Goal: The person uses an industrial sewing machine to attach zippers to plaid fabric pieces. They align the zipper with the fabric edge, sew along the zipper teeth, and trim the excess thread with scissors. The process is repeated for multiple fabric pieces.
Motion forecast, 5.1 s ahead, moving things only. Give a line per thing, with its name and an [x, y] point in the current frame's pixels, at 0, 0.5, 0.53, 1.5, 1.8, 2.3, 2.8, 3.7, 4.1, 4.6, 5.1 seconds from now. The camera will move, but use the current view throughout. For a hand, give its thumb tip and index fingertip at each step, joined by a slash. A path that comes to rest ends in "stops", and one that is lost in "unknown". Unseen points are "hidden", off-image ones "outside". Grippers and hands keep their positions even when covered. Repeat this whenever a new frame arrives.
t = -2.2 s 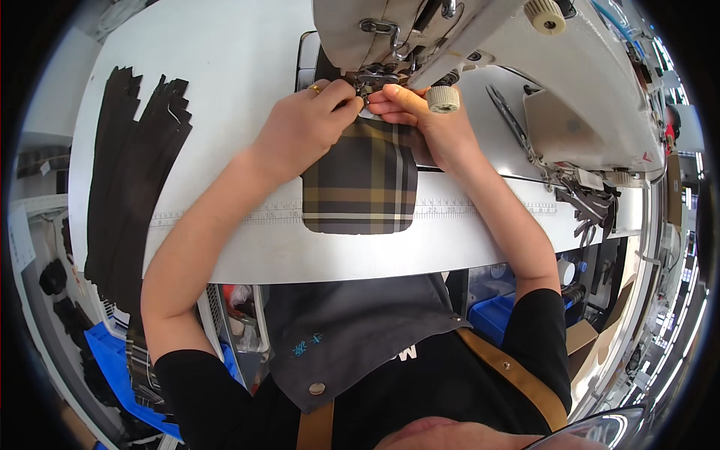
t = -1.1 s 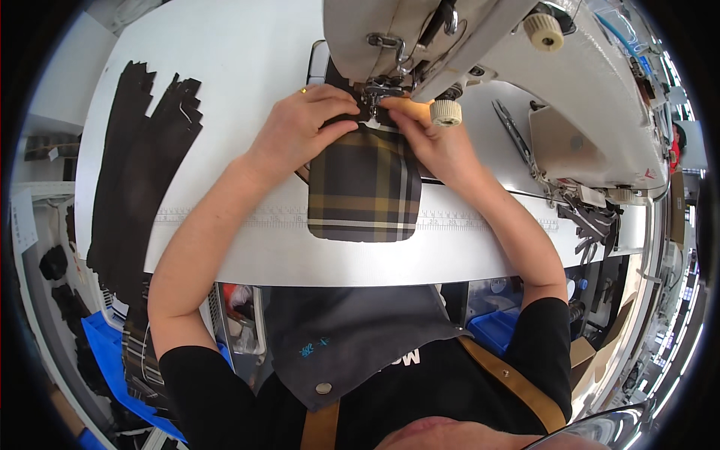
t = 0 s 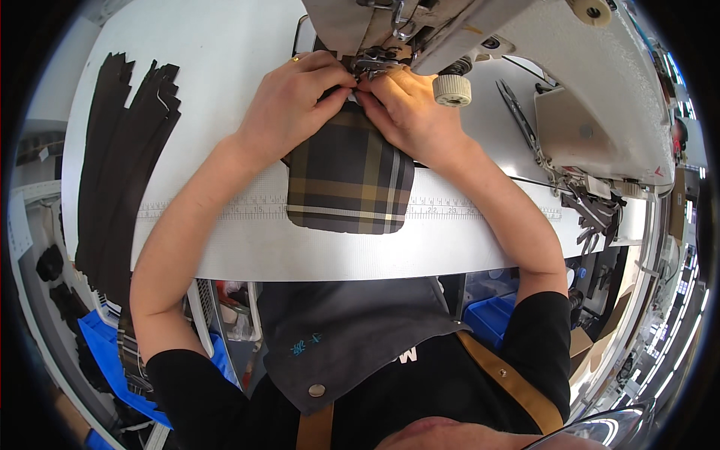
plaid fabric panel with zipper: [350, 163] [341, 135] [341, 133] [357, 136] [355, 133] [350, 161] [350, 162] [349, 151] [348, 145] [349, 129] [337, 89]
left hand: [344, 94]/[346, 82] [346, 84]/[346, 79] [347, 84]/[348, 78] [345, 79]/[344, 76] [346, 83]/[346, 79] [335, 100]/[348, 92] [331, 99]/[347, 93] [328, 89]/[347, 83] [327, 85]/[345, 81] [307, 45]/[321, 29] outside
right hand: [363, 96]/[365, 84] [362, 193]/[362, 168] [360, 191]/[359, 168] [312, 221]/[293, 140] [314, 221]/[292, 142] [389, 113]/[367, 90] [393, 119]/[364, 97] [392, 110]/[362, 89] [399, 102]/[365, 82] [397, 108]/[377, 90] [387, 135]/[387, 99]

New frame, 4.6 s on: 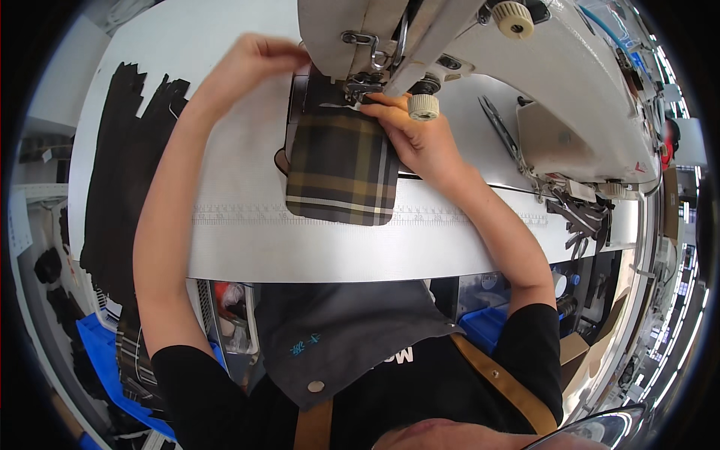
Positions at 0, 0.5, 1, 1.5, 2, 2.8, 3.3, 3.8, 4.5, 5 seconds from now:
plaid fabric panel with zipper: [341, 146] [331, 109] [227, 165] [337, 175] [354, 198] [349, 190] stops
left hand: [303, 69]/[316, 53] [315, 14]/[305, 4] [153, 228]/[173, 204] [357, 286]/[389, 248] [310, 174]/[321, 153] [327, 107]/[332, 91] [333, 144]/[339, 119] [333, 144]/[341, 121] [330, 149]/[339, 128] [330, 141]/[337, 122]
right hand: [384, 125]/[365, 109] [375, 151]/[375, 118] [352, 169]/[357, 116] [373, 99]/[391, 89] [366, 172]/[349, 156] [371, 149]/[366, 138] [371, 149]/[360, 133] [375, 148]/[369, 131] [354, 159]/[351, 132] [354, 160]/[351, 131]

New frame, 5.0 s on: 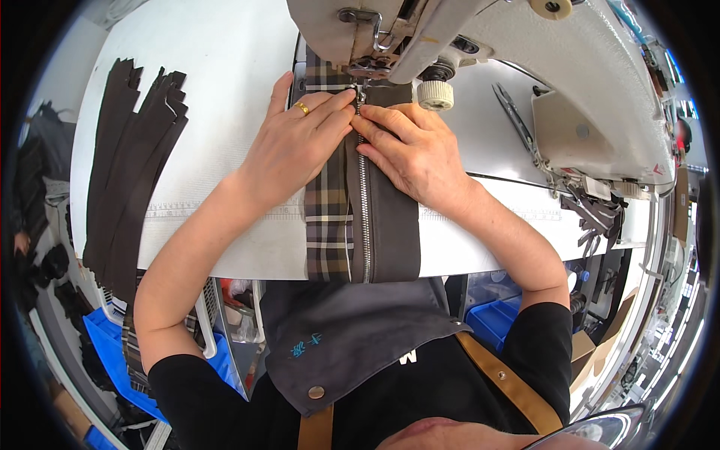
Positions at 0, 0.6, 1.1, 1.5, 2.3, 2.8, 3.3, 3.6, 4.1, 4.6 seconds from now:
plaid fabric panel with zipper: [361, 183] [352, 186] [359, 172] [354, 180] [377, 196] [379, 195] [379, 196] [378, 197] [382, 183] [383, 182]
dark fabric strip: [141, 169] [141, 169] [134, 157] [224, 266] [314, 207] [324, 197] [318, 195] [317, 194] [328, 197] [330, 196]
left hand: [337, 130]/[345, 110] [330, 137]/[331, 120] [129, 142]/[130, 137] [250, 260]/[255, 234] [308, 151]/[335, 117] [322, 126]/[344, 106] [321, 126]/[345, 108] [322, 124]/[348, 107] [314, 133]/[356, 111] [317, 133]/[357, 113]
right hand: [363, 150]/[359, 119] [375, 144]/[366, 115] [373, 141]/[366, 114] [368, 141]/[361, 114] [363, 147]/[361, 119] [363, 150]/[363, 120] [363, 153]/[363, 120] [365, 152]/[363, 120] [393, 116]/[392, 103] [396, 97]/[408, 93]

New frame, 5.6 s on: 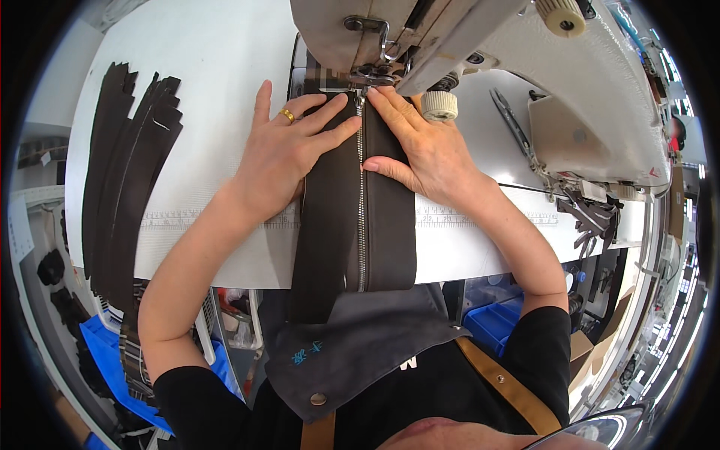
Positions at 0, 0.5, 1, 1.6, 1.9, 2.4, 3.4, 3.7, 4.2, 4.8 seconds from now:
dark fabric strip: [327, 207] [320, 205] [323, 205] [320, 201] [323, 203] [325, 205] [314, 194] [323, 197] [325, 199] [330, 202]
left hand: [323, 148]/[355, 120] [327, 145]/[352, 112] [320, 143]/[355, 115] [311, 137]/[355, 114] [332, 149]/[353, 114] [323, 141]/[356, 113] [308, 133]/[338, 107] [320, 141]/[343, 123] [322, 139]/[342, 124] [313, 147]/[351, 126]
right hand: [363, 166]/[379, 104] [503, 173]/[522, 113] [669, 158]/[664, 156] [480, 135]/[469, 106] [378, 106]/[379, 99] [376, 84]/[379, 97] [362, 99]/[379, 100] [368, 102]/[370, 90] [364, 101]/[375, 100] [366, 101]/[371, 96]

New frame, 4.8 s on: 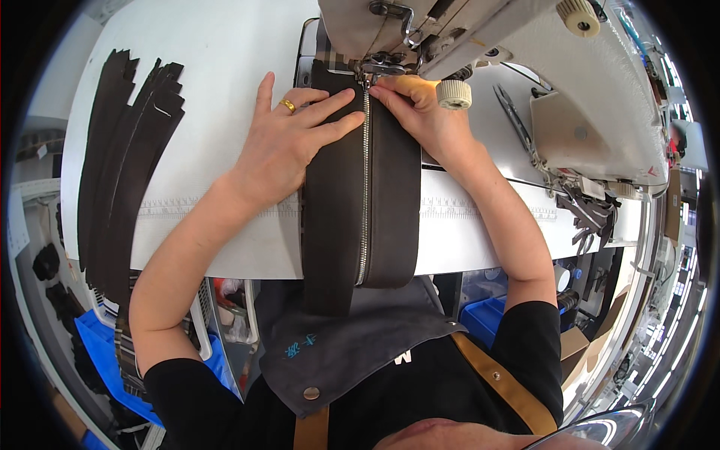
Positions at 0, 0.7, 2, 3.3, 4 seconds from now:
plaid fabric panel with zipper: [385, 182] [385, 188] [384, 202] stops
dark fabric strip: [333, 191] [334, 188] [328, 194] [339, 208] [336, 201]
left hand: [317, 136]/[356, 116] [329, 122]/[358, 99] [311, 250]/[335, 225] [327, 248]/[339, 236] [332, 251]/[349, 232]
right hand: [371, 91]/[376, 87] [381, 80]/[388, 74] [411, 270]/[379, 261] [375, 277]/[366, 250] [374, 276]/[365, 255]

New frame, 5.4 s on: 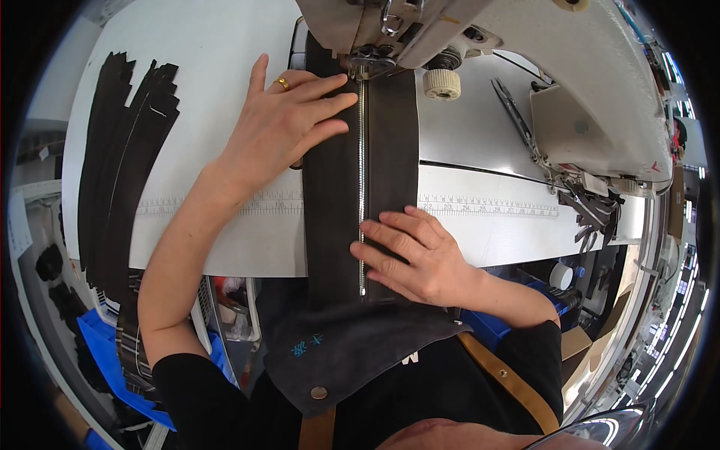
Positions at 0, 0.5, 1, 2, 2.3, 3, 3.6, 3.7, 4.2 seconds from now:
plaid fabric panel with zipper: [382, 180] [379, 167] [361, 191] [358, 158] [354, 160] [346, 149] [357, 137] [353, 144] [352, 155]
dark fabric strip: [332, 174] [331, 162] [331, 115] [326, 64] [326, 58] [325, 48] [322, 45] [318, 42] [316, 44]
left hand: [335, 133]/[346, 98] [339, 135]/[348, 101] [340, 137]/[350, 101] [334, 118]/[348, 89] [335, 106]/[341, 88] [340, 85]/[339, 80] [340, 84]/[342, 81] [339, 83]/[341, 80] [336, 92]/[343, 84]
right hand: [375, 273]/[359, 245] [379, 251]/[357, 223] [383, 197]/[356, 172] [420, 79]/[396, 82] [368, 99]/[365, 84] [352, 199]/[348, 159] [359, 196]/[353, 170] [353, 202]/[344, 160] [326, 193]/[312, 131]

